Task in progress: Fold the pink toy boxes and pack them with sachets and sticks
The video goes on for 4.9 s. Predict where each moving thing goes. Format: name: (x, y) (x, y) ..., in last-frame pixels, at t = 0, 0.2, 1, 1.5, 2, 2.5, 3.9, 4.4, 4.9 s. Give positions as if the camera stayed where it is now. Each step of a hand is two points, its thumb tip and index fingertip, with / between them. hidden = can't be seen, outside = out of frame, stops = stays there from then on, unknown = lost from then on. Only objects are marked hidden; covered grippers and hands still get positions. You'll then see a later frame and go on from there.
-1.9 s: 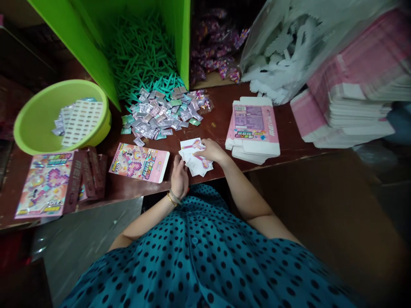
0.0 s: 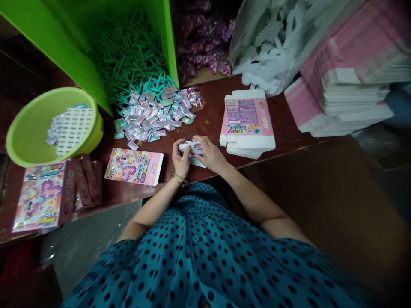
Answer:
stack of white instruction cards: (193, 152) (198, 156) (202, 135) (188, 171) (190, 187) (188, 174) (201, 143) stops
pink toy box: (134, 166) (134, 166) (134, 166) (134, 166) (134, 166) (134, 166) (119, 167) (123, 166) (126, 167)
left hand: (189, 146)/(185, 141) (190, 146)/(181, 136) (177, 156)/(172, 147) (188, 183)/(195, 184) (191, 191)/(193, 189) (186, 176)/(186, 168) (107, 177)/(112, 169) (117, 179)/(120, 169) (172, 167)/(172, 155)
right hand: (196, 155)/(194, 136) (201, 159)/(212, 136) (201, 139)/(204, 137) (188, 169)/(190, 161) (191, 173)/(189, 164) (192, 169)/(188, 157) (193, 130)/(188, 121) (194, 147)/(185, 140) (248, 69)/(254, 66)

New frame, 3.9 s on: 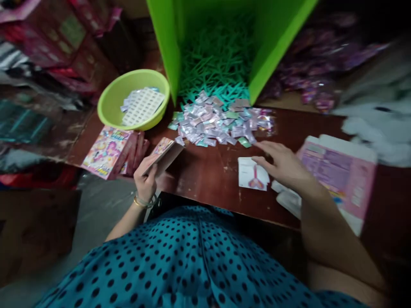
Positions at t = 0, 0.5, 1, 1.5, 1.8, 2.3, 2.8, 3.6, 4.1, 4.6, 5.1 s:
white heart-shaped pegboard wand: hidden hidden hidden (226, 152) (224, 157) (223, 150) (213, 157) (208, 159) (212, 158) hidden hidden
bag of colourful beads: hidden hidden hidden hidden hidden (227, 169) (216, 173) (216, 177) (214, 174) (210, 166) (207, 158)
small silver sachet: hidden hidden hidden hidden hidden hidden hidden (228, 142) (198, 156) (193, 144) (188, 132)
green plastic stick: hidden hidden hidden hidden hidden hidden hidden hidden hidden (228, 86) (184, 141)
left hand: (155, 164)/(161, 158) (161, 170)/(166, 161) (209, 182)/(215, 170) (234, 150)/(236, 152) (229, 155)/(229, 157) (230, 150)/(235, 159) (220, 160)/(220, 160) (220, 167)/(218, 163) (210, 157)/(213, 158) unknown
right hand: (252, 157)/(249, 143) (244, 174)/(236, 161) (373, 112)/(386, 111) (239, 142)/(245, 149) (288, 70)/(281, 77) (258, 145)/(254, 148) (254, 116)/(255, 112) (222, 146)/(223, 138) (221, 153)/(223, 140) (225, 92)/(224, 90) (190, 155)/(190, 147)

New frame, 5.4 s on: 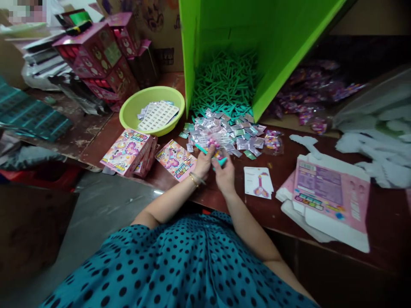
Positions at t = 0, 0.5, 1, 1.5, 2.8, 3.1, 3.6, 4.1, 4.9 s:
pink toy box: (176, 161) (179, 154) (180, 156) (183, 162) (190, 156) (197, 155) (195, 149) (205, 153) (197, 166)
bag of colourful beads: (218, 156) (242, 181) (208, 169) (217, 174) hidden hidden hidden hidden hidden
small silver sachet: (213, 143) (244, 164) hidden hidden hidden hidden hidden hidden hidden
green plastic stick: (209, 154) (239, 176) (206, 170) (215, 171) (191, 151) hidden hidden hidden hidden
left hand: (219, 147)/(218, 145) (177, 160)/(178, 158) (191, 160)/(195, 157) (201, 171)/(205, 166) (179, 139)/(183, 134) (191, 164)/(188, 149) (175, 145)/(173, 141) (186, 152)/(190, 151) (182, 156)/(186, 149)
right hand: (214, 157)/(219, 145) (245, 177)/(233, 169) (210, 171)/(210, 166) (211, 170)/(216, 167) (185, 161)/(189, 158) (187, 159)/(182, 150) (226, 161)/(227, 142) (213, 174)/(225, 153) (209, 174)/(215, 160)

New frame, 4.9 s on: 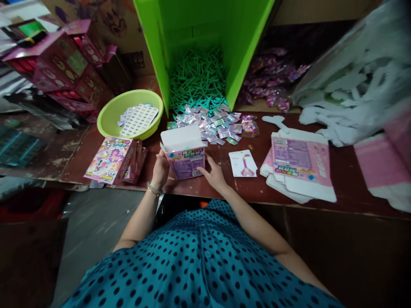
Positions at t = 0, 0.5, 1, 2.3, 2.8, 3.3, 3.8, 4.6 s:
pink toy box: (186, 159) (182, 154) (176, 155) (177, 152) (116, 140) (114, 154) (114, 154) hidden
flat pink toy box: (301, 163) (301, 163) (301, 163) (301, 163) (301, 163) (309, 158) (226, 162) (191, 183)
left hand: (168, 150)/(172, 144) (170, 151)/(170, 146) (170, 147)/(171, 144) (167, 158)/(167, 151) (125, 174)/(101, 150) (198, 169)/(197, 157) (220, 162)/(220, 155) (175, 164)/(175, 165)
right hand: (199, 164)/(201, 149) (204, 149)/(197, 140) (182, 149)/(171, 145) (184, 151)/(173, 147) (232, 151)/(234, 136) (286, 168)/(289, 164) (228, 168)/(240, 152) (200, 166)/(199, 169)

